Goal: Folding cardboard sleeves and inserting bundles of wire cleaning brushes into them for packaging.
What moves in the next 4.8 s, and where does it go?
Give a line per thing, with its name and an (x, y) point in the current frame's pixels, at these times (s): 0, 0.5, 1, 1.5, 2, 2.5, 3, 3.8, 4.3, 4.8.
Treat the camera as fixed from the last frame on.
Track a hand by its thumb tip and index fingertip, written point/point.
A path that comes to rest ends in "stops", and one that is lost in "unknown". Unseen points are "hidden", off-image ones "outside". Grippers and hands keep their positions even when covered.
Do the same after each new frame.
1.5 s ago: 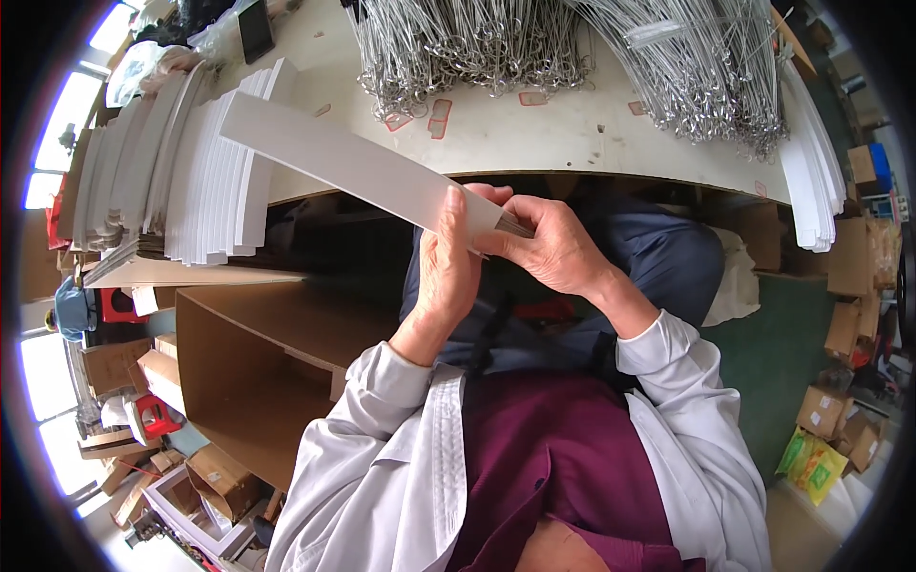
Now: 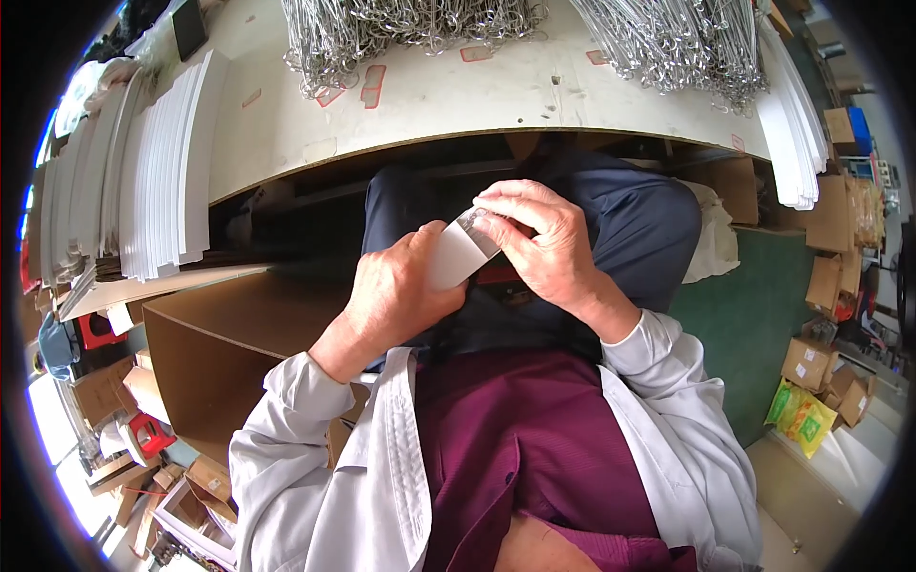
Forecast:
white cardboard sleeve: (455, 256) (457, 257) (456, 260) (462, 261) (468, 263) (468, 267) (470, 272) (476, 281) stops
bundle of looped wire brushes: (479, 225) (481, 230) (482, 225) (488, 223) (487, 222) (493, 227) (489, 242) (499, 256) stops
left hand: (453, 283)/(442, 231) (458, 285)/(444, 235) (462, 288)/(444, 244) (468, 287)/(452, 241) (467, 286)/(453, 239) (468, 288)/(456, 240) (469, 297)/(458, 244) (476, 305)/(467, 256) stops
right hand: (483, 219)/(482, 200) (490, 215)/(502, 211) (486, 239)/(485, 228) (487, 232)/(494, 205) (479, 215)/(482, 213) (470, 233)/(469, 218) (483, 246)/(476, 234) (497, 251)/(495, 248) (489, 263)/(491, 258) (500, 254)/(505, 253)

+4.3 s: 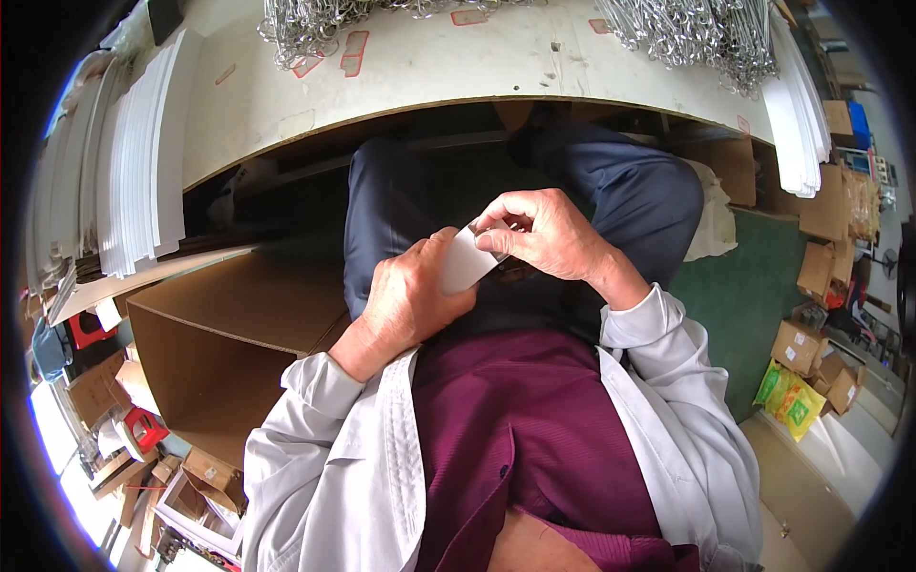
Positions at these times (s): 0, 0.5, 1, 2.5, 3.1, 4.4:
left hand: (466, 287)/(453, 233) (467, 285)/(457, 233) (470, 282)/(458, 230) (470, 272)/(453, 207) (471, 270)/(464, 209) (477, 264)/(459, 219)
right hand: (481, 241)/(484, 235) (493, 231)/(498, 229) (489, 224)/(486, 225) (497, 235)/(477, 222) (490, 229)/(483, 225) (484, 221)/(487, 231)

